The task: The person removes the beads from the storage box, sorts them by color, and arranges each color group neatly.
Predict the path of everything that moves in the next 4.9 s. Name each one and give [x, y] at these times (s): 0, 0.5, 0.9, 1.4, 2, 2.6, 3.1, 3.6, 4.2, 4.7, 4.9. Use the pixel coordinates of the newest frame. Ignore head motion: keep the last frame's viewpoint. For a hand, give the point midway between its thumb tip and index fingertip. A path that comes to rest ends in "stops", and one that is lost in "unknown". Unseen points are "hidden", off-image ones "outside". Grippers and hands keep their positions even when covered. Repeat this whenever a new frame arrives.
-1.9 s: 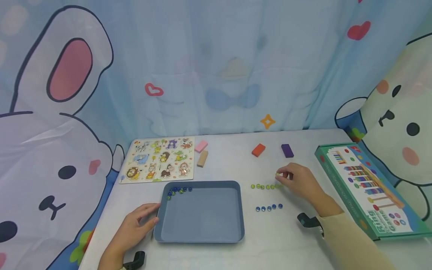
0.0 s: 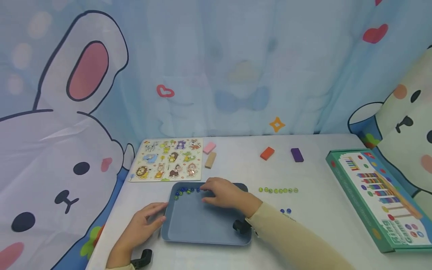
green glass bead: [188, 193] [188, 193] [180, 200] [178, 205] [180, 199] [210, 187] [255, 176] [289, 178] [301, 189] stops
right hand: [208, 195] [196, 197] [185, 200] [182, 207] [186, 200] [215, 191] [260, 178] [294, 180] [306, 190] [306, 191] [310, 182]

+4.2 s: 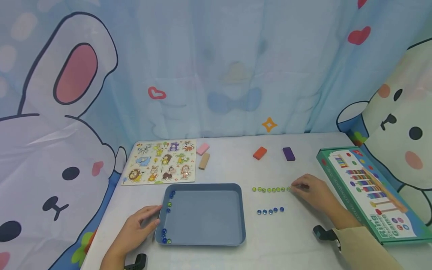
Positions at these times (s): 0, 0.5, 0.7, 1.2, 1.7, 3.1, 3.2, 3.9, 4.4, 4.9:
green glass bead: [169, 204] [169, 204] [169, 204] [169, 204] [169, 204] [200, 182] [209, 179] [288, 175] [300, 189] [299, 188]
right hand: [298, 188] [298, 189] [302, 180] [240, 178] [185, 202] [207, 183] [215, 181] [294, 178] [305, 190] [304, 180]

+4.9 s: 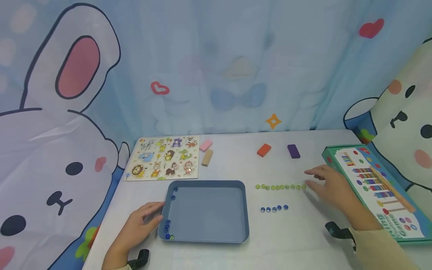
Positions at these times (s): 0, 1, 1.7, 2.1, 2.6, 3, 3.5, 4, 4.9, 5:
blue glass bead: [173, 198] [173, 198] [173, 196] [175, 197] [195, 183] [228, 176] [273, 181] [293, 202] [293, 206] [293, 206]
right hand: [309, 178] [194, 192] [179, 199] [179, 198] [199, 185] [233, 178] [278, 183] [298, 203] [282, 183] [266, 181]

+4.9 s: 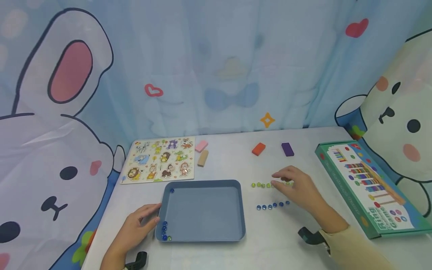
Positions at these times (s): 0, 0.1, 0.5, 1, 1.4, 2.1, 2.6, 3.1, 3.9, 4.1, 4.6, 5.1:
blue glass bead: [171, 191] [171, 191] [171, 191] [171, 191] [170, 192] [171, 201] [185, 193] [218, 180] [280, 189] [288, 192] [293, 202] [293, 202]
right hand: [277, 181] [261, 179] [206, 192] [183, 196] [177, 195] [177, 203] [191, 193] [224, 183] [286, 190] [294, 194] [298, 204] [288, 185]

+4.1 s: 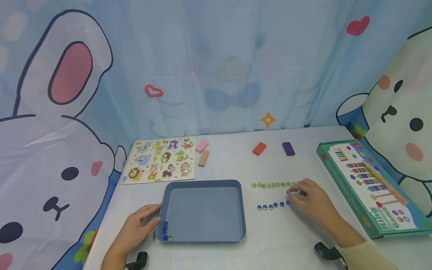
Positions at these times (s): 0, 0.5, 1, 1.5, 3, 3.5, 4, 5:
blue glass bead: [289, 192] [293, 202] stops
blue glass bead: [166, 223] [166, 223] [166, 223] [166, 223] [166, 221] [193, 187] [237, 178] [299, 200]
right hand: [294, 194] [299, 204] [288, 185] [214, 189] [174, 221] [199, 190] [243, 180] [306, 201]

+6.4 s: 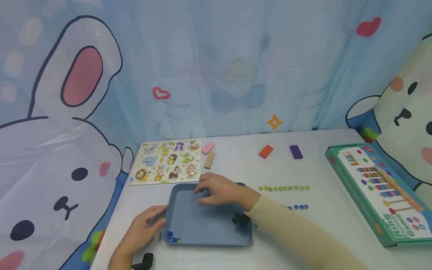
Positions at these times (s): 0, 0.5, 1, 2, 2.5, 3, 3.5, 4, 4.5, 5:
green glass bead: [179, 241] [179, 241] [179, 240] [212, 193] [271, 173] [304, 175] [313, 186] stops
right hand: [203, 198] [185, 227] [185, 239] [219, 194] [277, 175] [310, 178] [318, 187] [319, 187] [300, 177] [224, 191]

